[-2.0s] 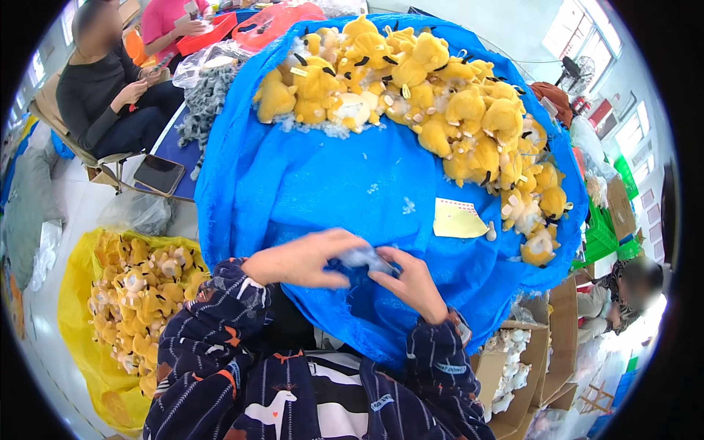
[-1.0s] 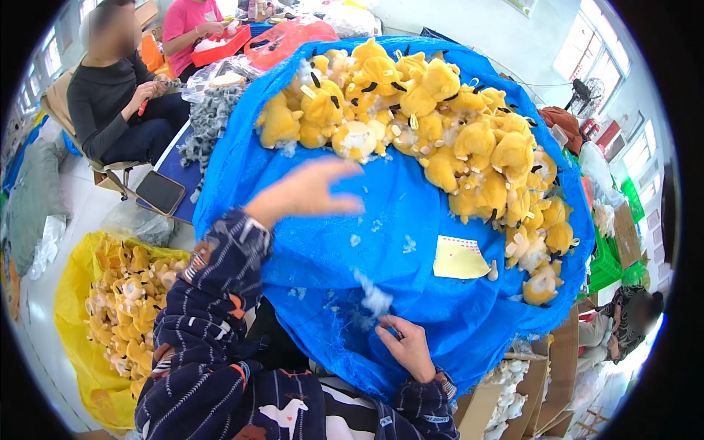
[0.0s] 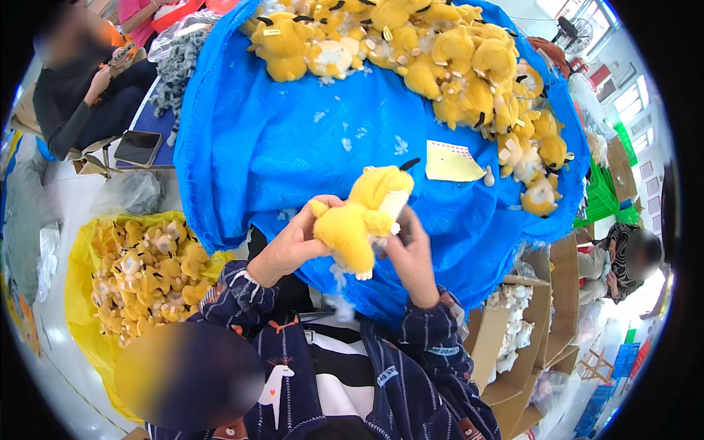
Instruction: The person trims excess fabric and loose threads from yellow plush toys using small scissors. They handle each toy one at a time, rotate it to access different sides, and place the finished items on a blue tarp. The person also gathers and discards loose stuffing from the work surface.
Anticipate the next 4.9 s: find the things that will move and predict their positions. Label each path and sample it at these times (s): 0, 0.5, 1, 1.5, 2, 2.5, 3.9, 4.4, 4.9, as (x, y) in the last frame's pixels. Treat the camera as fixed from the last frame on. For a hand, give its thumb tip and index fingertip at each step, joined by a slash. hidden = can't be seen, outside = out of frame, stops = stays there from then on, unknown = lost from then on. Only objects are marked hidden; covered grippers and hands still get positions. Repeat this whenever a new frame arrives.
yellow plush toy with black horns: (363, 216) (348, 181) (345, 187) (346, 178) (345, 173) (345, 170) (354, 168) (348, 180) (350, 182)
small thread scissors: (385, 243) (394, 231) (407, 213) (371, 234) (400, 242) (407, 238) (379, 223) (376, 229) (366, 236)
left hand: (331, 245)/(337, 200) (326, 210)/(326, 170) (329, 220)/(325, 183) (335, 210)/(336, 183) (319, 194)/(336, 179) (318, 188)/(337, 178) (334, 205)/(331, 183) (331, 211)/(328, 207) (358, 208)/(359, 184)
right hand: (379, 233)/(390, 200) (373, 233)/(388, 204) (379, 214)/(383, 199) (355, 227)/(367, 208) (379, 237)/(391, 219) (385, 231)/(393, 213) (366, 222)/(377, 201) (373, 229)/(378, 211) (372, 239)/(373, 219)

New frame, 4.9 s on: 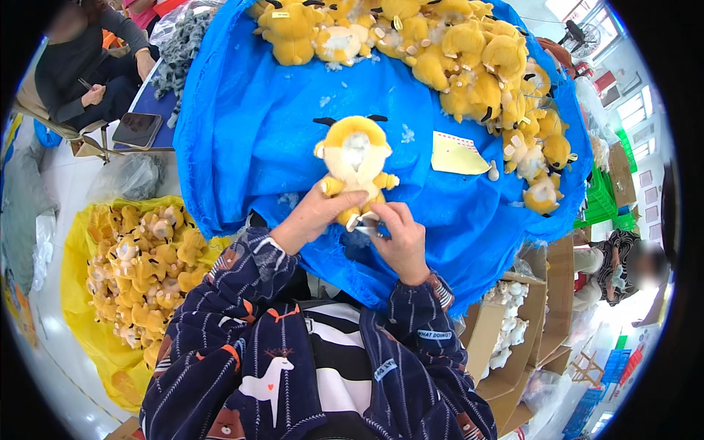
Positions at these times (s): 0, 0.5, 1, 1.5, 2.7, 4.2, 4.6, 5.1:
yellow plush toy with black horns: (355, 168) (350, 175) (357, 181) (361, 188) (365, 211) (342, 215) (338, 225) (364, 221)
small thread scissors: (368, 224) (375, 230) (415, 214) (350, 232) (360, 241) (384, 228) (368, 241) (420, 208)
left hand: (362, 196)/(363, 172) (357, 200)/(353, 170) (360, 203)/(362, 175) (360, 219)/(354, 187) (357, 240)/(357, 193) (348, 212)/(345, 188) (336, 209)/(338, 196) (345, 212)/(346, 196)
right hand: (374, 228)/(377, 208) (369, 229)/(385, 222) (400, 201)/(400, 202) (362, 235)/(365, 192) (344, 248)/(352, 220) (361, 224)/(369, 213) (348, 235)/(358, 234) (403, 209)/(397, 207)

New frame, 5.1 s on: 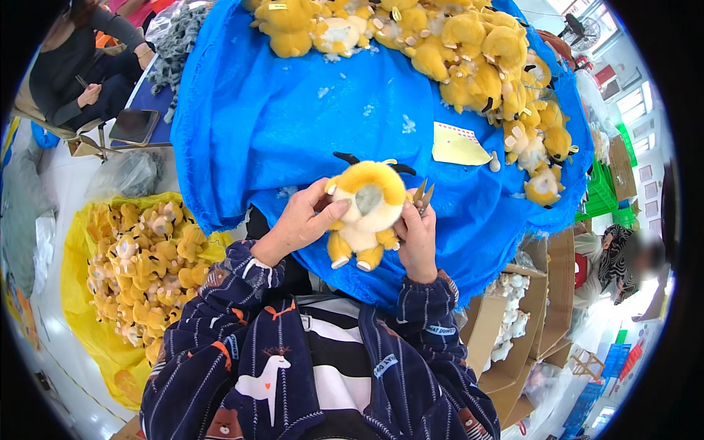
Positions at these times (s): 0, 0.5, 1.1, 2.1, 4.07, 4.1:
yellow plush toy with black horns: (364, 212) (356, 207) (350, 172) (343, 162) hidden hidden
small thread scissors: (421, 199) (422, 197) (426, 207) (393, 221) (454, 146) (452, 153)
left hand: (345, 204)/(346, 188) (315, 180)/(332, 181) (351, 208)/(361, 185) (344, 191)/(356, 178) (258, 173)/(249, 148) (268, 173)/(260, 145)
right hand: (404, 200)/(398, 199) (404, 194)/(401, 192) (404, 193)/(408, 185) (371, 223)/(380, 194) (442, 141)/(449, 126) (440, 156)/(447, 135)

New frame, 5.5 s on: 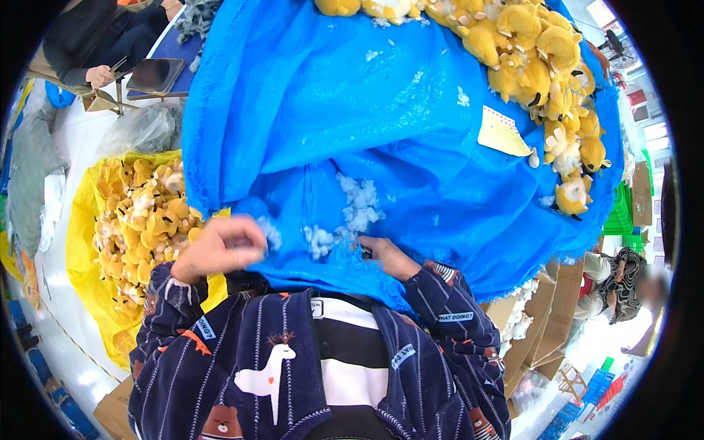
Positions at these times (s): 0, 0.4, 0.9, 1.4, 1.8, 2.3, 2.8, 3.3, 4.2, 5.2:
small thread scissors: (366, 252) (392, 219) hidden hidden hidden hidden hidden hidden hidden hidden
blue tarp: (380, 132) (380, 132) (380, 132) (380, 132) (380, 132) (380, 132) (380, 132) (400, 146) (373, 141) (400, 149)
clump of white stuffing: (359, 205) (359, 205) (359, 205) (363, 201) (354, 220) (497, 321) (481, 344) (499, 311) hidden hidden
left hand: (262, 261)/(265, 249) (287, 214)/(297, 208) (341, 212)/(346, 208) (354, 205)/(354, 195) (356, 217)/(359, 204) (342, 225)/(346, 209) (343, 228)/(346, 212) (372, 258)/(380, 247) (266, 182)/(273, 169) (277, 171)/(270, 173)
right hand: (356, 261)/(350, 244) (380, 227)/(387, 207) (364, 247)/(363, 222) (356, 211)/(372, 184) (341, 216)/(347, 205) (487, 321)/(488, 289) (483, 347)/(484, 331) (499, 311)/(500, 297) (496, 256)/(494, 254) (494, 247)/(497, 241)

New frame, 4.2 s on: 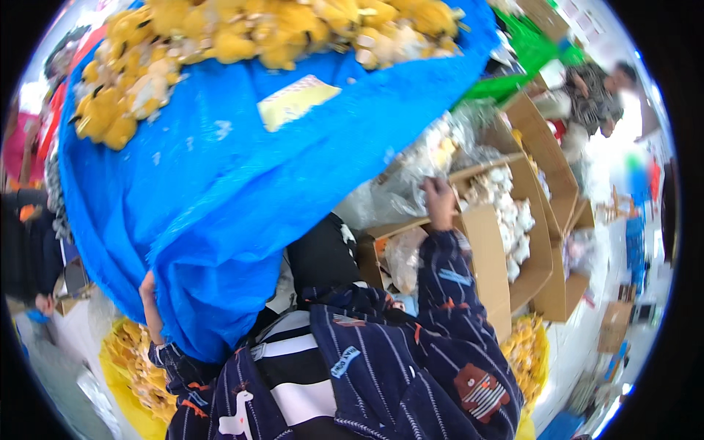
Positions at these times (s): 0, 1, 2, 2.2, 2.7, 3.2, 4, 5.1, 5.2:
yellow plush toy with black horns: (106, 117) (106, 117) (106, 117) (106, 117) (106, 117) (106, 117) (106, 117) (194, 118) (203, 119)
small thread scissors: hidden hidden (385, 73) (360, 75) (355, 80) (247, 93) (272, 68) (235, 101) (242, 105)
yellow paper sheet with red stickers: (296, 101) (296, 101) (326, 59) (298, 53) (287, 58) (173, 85) (150, 104) stops
blue tarp: (236, 176) (277, 163) (243, 160) (231, 163) (234, 165) (196, 160) (201, 145) (198, 169) (193, 181)
left hand: (156, 270)/(159, 256) (187, 254)/(185, 258) (162, 301)/(169, 301) (174, 323)/(181, 323) (182, 333)/(186, 330) (80, 249)/(61, 234) (145, 233)/(134, 217) (149, 233)/(133, 219) (142, 237)/(123, 225)
right hand: (430, 181)/(429, 182) (385, 179)/(389, 170) (365, 72)/(367, 67) (346, 71)/(345, 65) (344, 79)/(343, 72) (249, 97)/(238, 84) (256, 76)/(254, 63) (207, 117)/(211, 110) (219, 114)/(216, 113)

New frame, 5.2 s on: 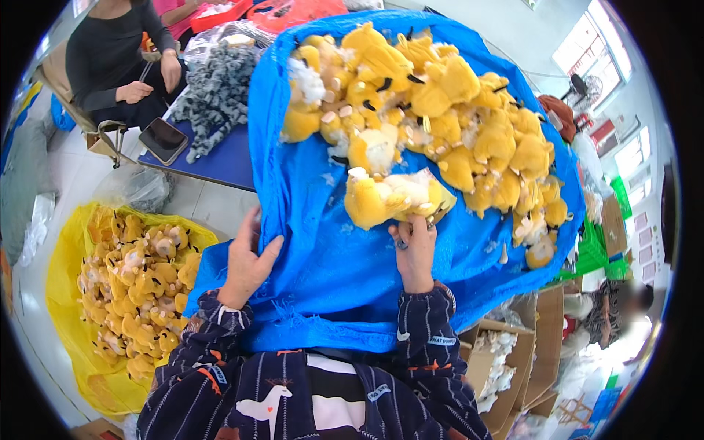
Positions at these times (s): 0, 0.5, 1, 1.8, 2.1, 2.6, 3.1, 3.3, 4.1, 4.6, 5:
yellow plush toy with black horns: (394, 198) (392, 266) (349, 260) (357, 277) (355, 276) (359, 282) (352, 284) (354, 284) (357, 279) stops
small thread scissors: (431, 221) (416, 244) (398, 270) (348, 296) (346, 294) (400, 270) (389, 283) (387, 285) (399, 279) stops
blue tarp: (368, 247) (401, 244) stops
left hand: (280, 242)/(258, 209) (347, 293)/(354, 250) (352, 276)/(351, 251) (347, 296)/(347, 260) (350, 290)/(345, 253) (340, 279)/(341, 255) (322, 251)/(324, 254) (350, 279)/(340, 238) (347, 290)/(346, 259) (346, 284)/(342, 253) (350, 286)/(349, 256)
right hand: (412, 211)/(407, 205) (418, 249)/(400, 230) (376, 265)/(380, 243) (339, 307)/(340, 285) (336, 303)/(341, 276) (374, 273)/(380, 258) (373, 288)/(380, 267) (367, 287)/(376, 266) (385, 270)/(388, 259) (381, 276)/(384, 277) (379, 276)/(382, 265)

